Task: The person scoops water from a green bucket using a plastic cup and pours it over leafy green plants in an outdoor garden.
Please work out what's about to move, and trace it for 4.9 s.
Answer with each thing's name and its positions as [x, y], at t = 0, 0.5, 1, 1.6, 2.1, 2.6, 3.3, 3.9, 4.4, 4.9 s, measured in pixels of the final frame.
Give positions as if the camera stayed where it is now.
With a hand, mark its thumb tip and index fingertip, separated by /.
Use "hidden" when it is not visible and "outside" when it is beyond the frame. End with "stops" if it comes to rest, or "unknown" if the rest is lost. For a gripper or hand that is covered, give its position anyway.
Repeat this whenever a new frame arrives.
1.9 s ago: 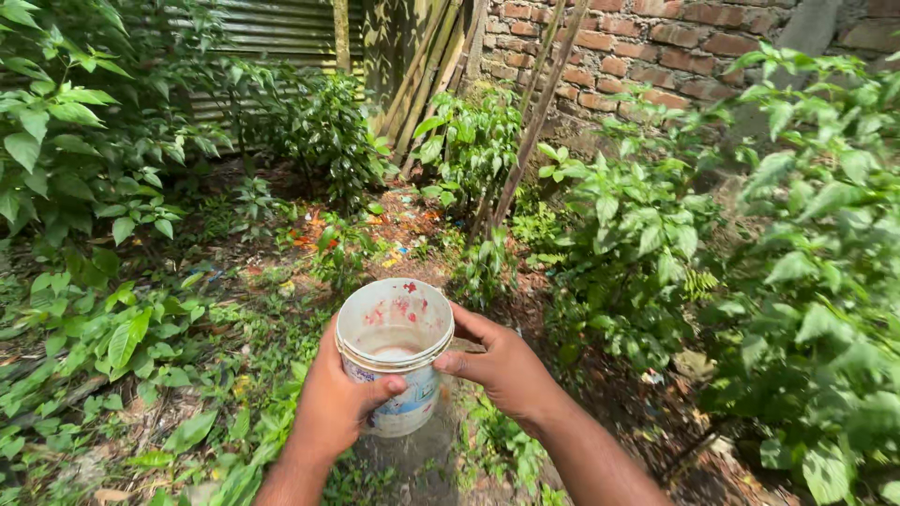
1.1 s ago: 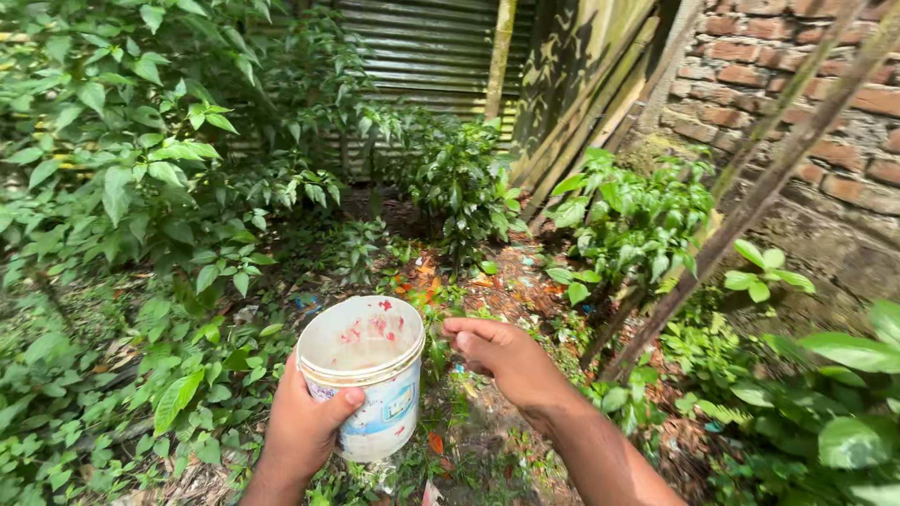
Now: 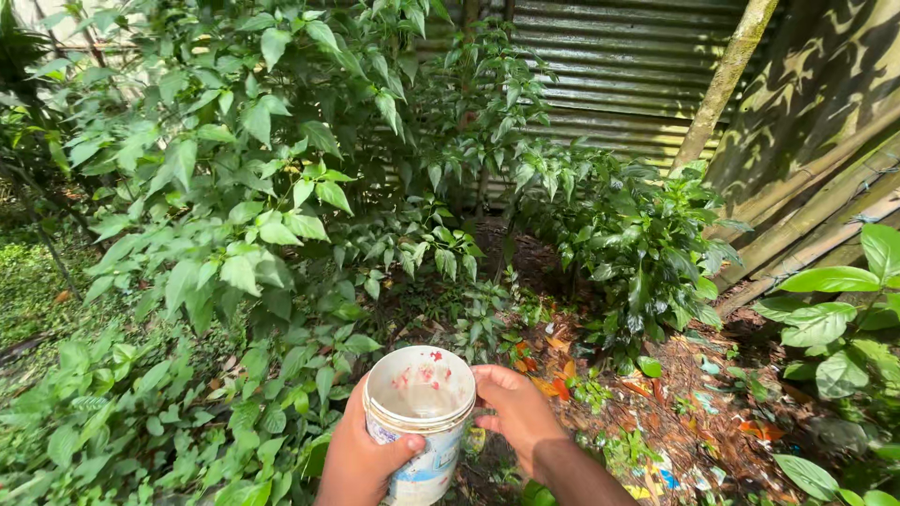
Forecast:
white plastic cup with worn blue label: [419, 419] [418, 338] [462, 236] [522, 135] [531, 142] [520, 138] [525, 150] [487, 116] [479, 104] [466, 73]
left hand: [423, 440]/[396, 370] [419, 358]/[398, 309] [469, 242]/[457, 210] [539, 147]/[516, 99] [549, 143]/[525, 114] [539, 134]/[511, 106] [542, 152]/[520, 127] [506, 118]/[484, 96] [494, 117]/[474, 71] [481, 98]/[463, 50]
right hand: [477, 380]/[460, 381] [463, 312]/[449, 315] [507, 217]/[494, 217] [559, 145]/[548, 139] [558, 161]/[552, 154] [568, 116]/[557, 117] [555, 182]/[553, 179] [511, 115]/[503, 116] [490, 121]/[484, 117] [482, 85]/[472, 83]

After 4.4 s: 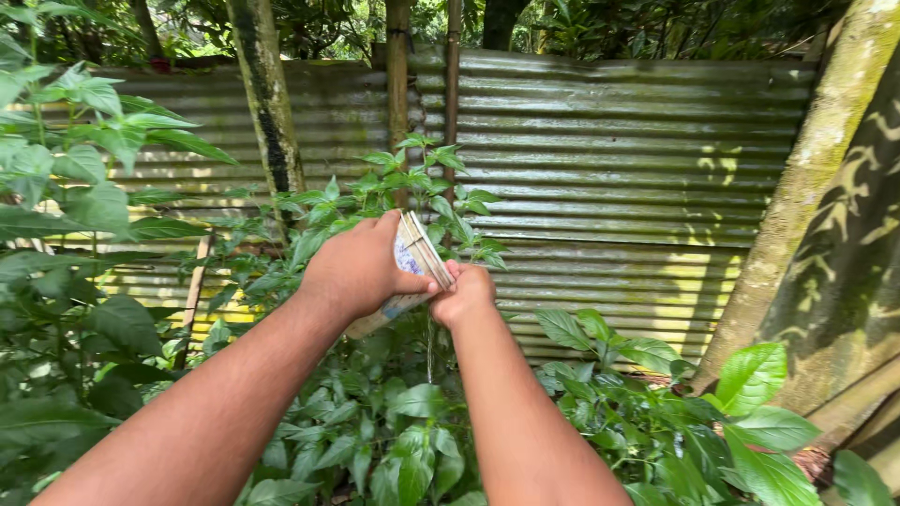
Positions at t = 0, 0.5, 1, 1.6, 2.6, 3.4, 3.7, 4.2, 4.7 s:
white plastic cup with worn blue label: [402, 270] [373, 216] [397, 241] [425, 259] [354, 427] [388, 391] [423, 373] [431, 357] [417, 331]
left hand: [434, 293]/[391, 211] [407, 257]/[366, 178] [430, 268]/[380, 202] [457, 263]/[401, 218] [388, 446]/[346, 356] [422, 417]/[376, 345] [451, 405]/[420, 338] [466, 383]/[428, 329] [442, 359]/[443, 303]
right hand: [455, 264]/[444, 258] [435, 215]/[420, 213] [475, 221]/[464, 226] [507, 245]/[495, 251] [429, 410]/[409, 416] [460, 351]/[443, 355] [482, 364]/[470, 367] [494, 344]/[487, 346] [485, 342]/[469, 349]

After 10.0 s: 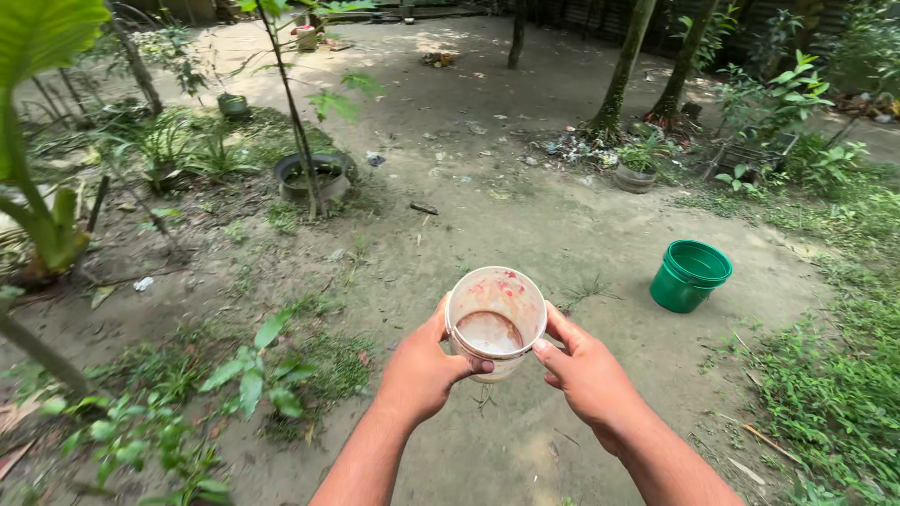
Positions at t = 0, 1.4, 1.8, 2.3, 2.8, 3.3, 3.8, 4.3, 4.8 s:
white plastic cup with worn blue label: [495, 320] [728, 331] [742, 340] [731, 394] [719, 451] [700, 466] [698, 470] [712, 466] [805, 422]
left hand: [491, 373]/[469, 294] [719, 333]/[722, 310] [739, 341]/[742, 321] [735, 390]/[721, 378] [720, 445]/[706, 438] [717, 467]/[692, 447] [713, 472]/[692, 458] [715, 474]/[698, 451] [798, 426]/[792, 403]
right hand: [530, 342]/[533, 300] [766, 350]/[766, 347] [779, 359]/[780, 360] [758, 404]/[754, 404] [722, 441]/[738, 452] [699, 456]/[714, 473] [697, 460]/[713, 479] [696, 469]/[737, 490] [779, 422]/[835, 448]

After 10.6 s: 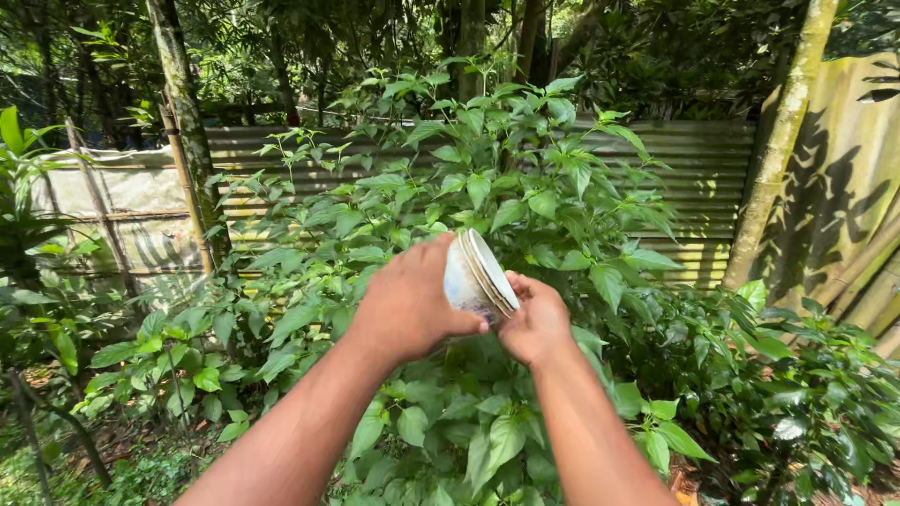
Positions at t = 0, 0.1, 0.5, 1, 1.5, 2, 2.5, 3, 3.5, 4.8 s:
white plastic cup with worn blue label: [467, 277] [467, 273] [451, 255] [431, 266] [480, 231] [432, 191] [365, 237] [358, 223] [362, 215] [405, 177]
left hand: [479, 327]/[445, 229] [478, 320]/[452, 227] [479, 258]/[416, 215] [458, 278]/[406, 210] [502, 262]/[467, 178] [465, 193]/[391, 149] [395, 240]/[332, 192] [388, 268]/[348, 184] [392, 217]/[325, 180] [434, 201]/[374, 141]
right hand: [514, 274]/[500, 271] [509, 279]/[498, 274] [513, 242]/[499, 237] [531, 229]/[512, 235] [531, 238]/[522, 234] [511, 181]/[496, 184] [457, 271]/[429, 273] [413, 243]/[394, 238] [478, 117]/[465, 131] [519, 130]/[505, 143]

